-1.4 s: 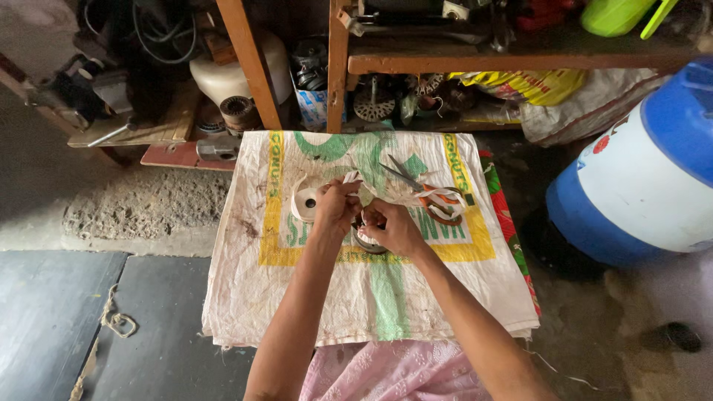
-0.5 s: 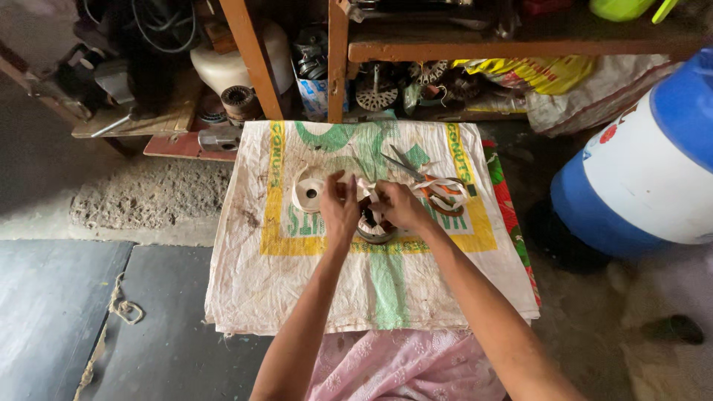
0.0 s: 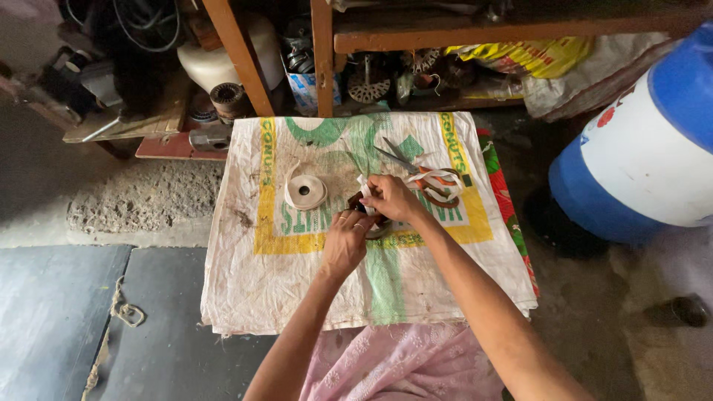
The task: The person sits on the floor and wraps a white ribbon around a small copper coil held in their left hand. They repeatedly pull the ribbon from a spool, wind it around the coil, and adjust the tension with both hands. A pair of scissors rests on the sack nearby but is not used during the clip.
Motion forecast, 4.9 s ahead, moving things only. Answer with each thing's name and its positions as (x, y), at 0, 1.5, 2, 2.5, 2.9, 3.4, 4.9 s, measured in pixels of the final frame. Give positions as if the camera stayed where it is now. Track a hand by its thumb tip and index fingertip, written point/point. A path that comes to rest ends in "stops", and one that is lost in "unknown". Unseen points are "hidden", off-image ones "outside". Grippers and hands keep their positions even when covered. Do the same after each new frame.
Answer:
left hand: (365, 227)/(375, 216) (363, 229)/(369, 219) (366, 226)/(366, 222) (368, 213)/(361, 205) (365, 208)/(361, 204) stops
right hand: (363, 202)/(374, 195) (361, 201)/(377, 196) (361, 202)/(375, 197) (361, 198)/(373, 196) (357, 200)/(369, 198) (373, 229)/(374, 219) (374, 225)/(376, 219)

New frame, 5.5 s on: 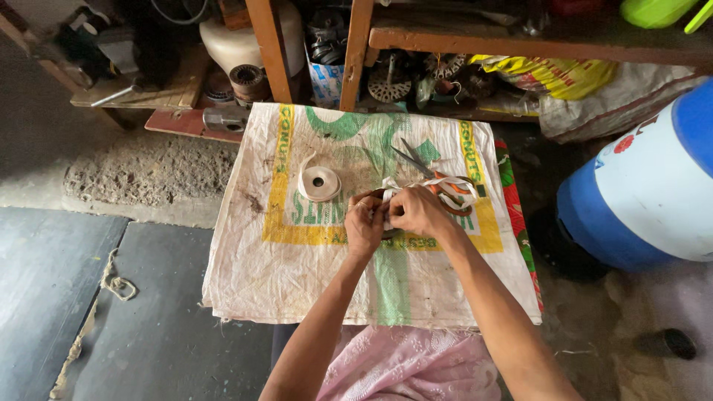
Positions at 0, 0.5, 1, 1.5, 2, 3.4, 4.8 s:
right hand: (394, 219)/(397, 217) (394, 219)/(388, 216) (393, 217)/(389, 213) (391, 220)/(393, 214) (395, 210)/(383, 200) (400, 213)/(392, 212) (400, 221)/(395, 216)

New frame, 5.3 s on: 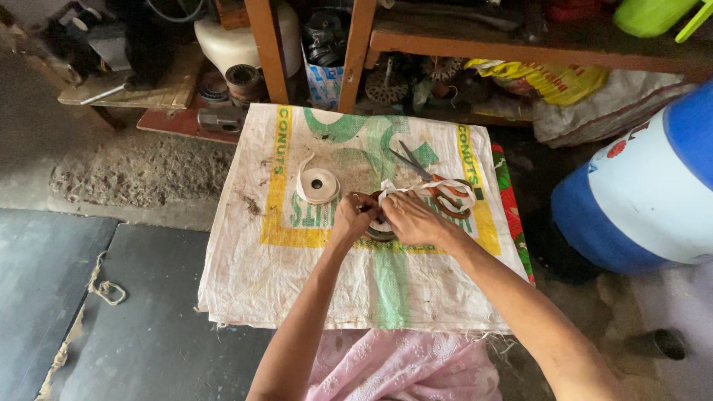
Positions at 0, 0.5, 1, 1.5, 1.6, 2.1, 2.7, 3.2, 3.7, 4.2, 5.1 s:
left hand: (375, 211)/(375, 206) (377, 214)/(376, 210) (375, 212)/(376, 207) (377, 212)/(377, 206) (378, 210)/(377, 205) (385, 196)/(379, 195) (383, 190)/(381, 191) (377, 192)/(372, 186) (390, 234)/(389, 219) (379, 227)/(384, 218) (380, 231)/(385, 221)
right hand: (404, 221)/(395, 214) (395, 214)/(392, 213) (389, 234)/(387, 220) (386, 238)/(395, 223) (387, 238)/(394, 224) (386, 240)/(387, 224) (382, 221)/(392, 205) (384, 218)/(386, 212) (384, 203)/(393, 204) (385, 198)/(402, 203) (379, 196)/(385, 196)

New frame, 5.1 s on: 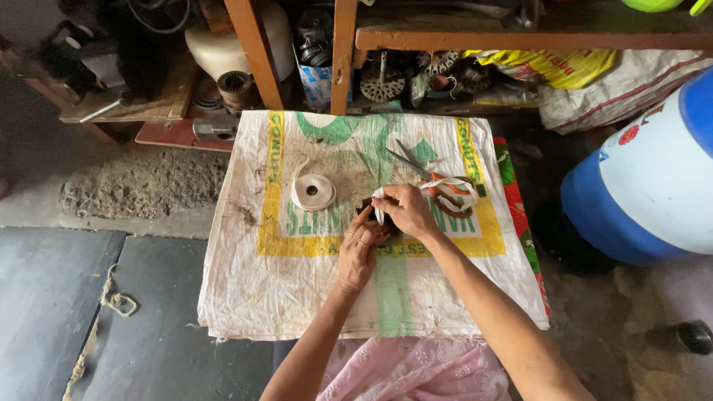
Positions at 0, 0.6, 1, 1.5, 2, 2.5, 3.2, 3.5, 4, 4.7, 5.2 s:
white ribbon strip: (379, 203) (379, 204) (379, 203) (379, 202) (379, 203) (379, 203) (379, 203) (379, 203) (379, 201) (390, 207) (393, 209)
right hand: (374, 201)/(380, 200) (374, 198)/(383, 204) (373, 196)/(381, 206) (372, 196)/(375, 203) (371, 197)/(373, 202) (371, 195)/(376, 202) (372, 194)/(377, 200) (371, 196)/(372, 197) (373, 198)/(375, 202) (384, 225)/(384, 224) (389, 225)/(388, 223)

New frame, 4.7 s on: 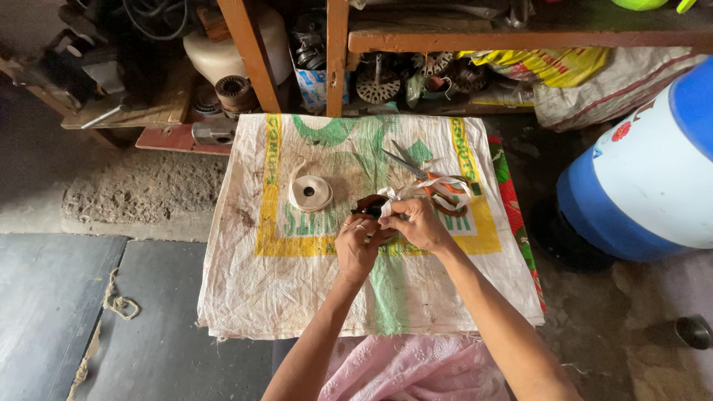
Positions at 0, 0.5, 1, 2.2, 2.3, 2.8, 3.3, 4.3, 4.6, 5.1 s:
white ribbon strip: (388, 205) (391, 207) (405, 209) (385, 232) (385, 233) (387, 231) (387, 230) (389, 234) (384, 248) (391, 262)
right hand: (382, 223)/(382, 222) (387, 223)/(386, 221) (414, 224)/(413, 229) (386, 239)/(386, 243) (385, 237)/(386, 243) (392, 231)/(390, 233) (394, 229)/(391, 231) (393, 241)/(392, 242) (381, 273)/(386, 280) (399, 297)/(408, 307)

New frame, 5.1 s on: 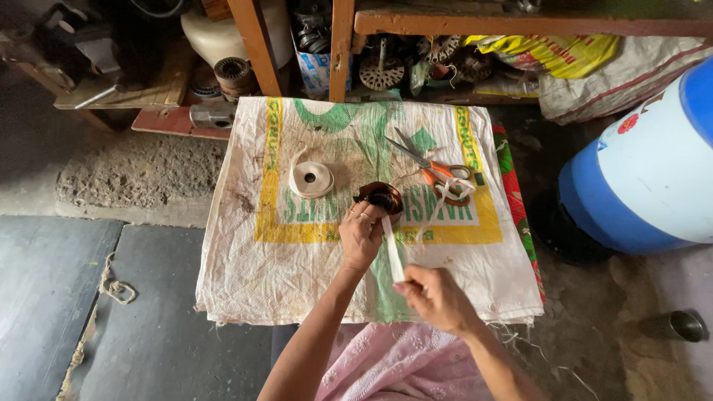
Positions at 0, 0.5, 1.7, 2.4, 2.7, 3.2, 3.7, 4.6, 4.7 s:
white ribbon strip: (393, 251) (437, 221) (399, 218) (398, 216) (394, 216) (399, 221) (394, 218) (402, 226) (406, 227)
right hand: (400, 286)/(409, 296) (479, 227)/(480, 223) (465, 280)/(459, 246) (408, 215)/(419, 203) (399, 221)/(404, 218) (394, 235)/(403, 223) (399, 222)/(403, 228) (405, 238)/(419, 237) (413, 241)/(433, 241)

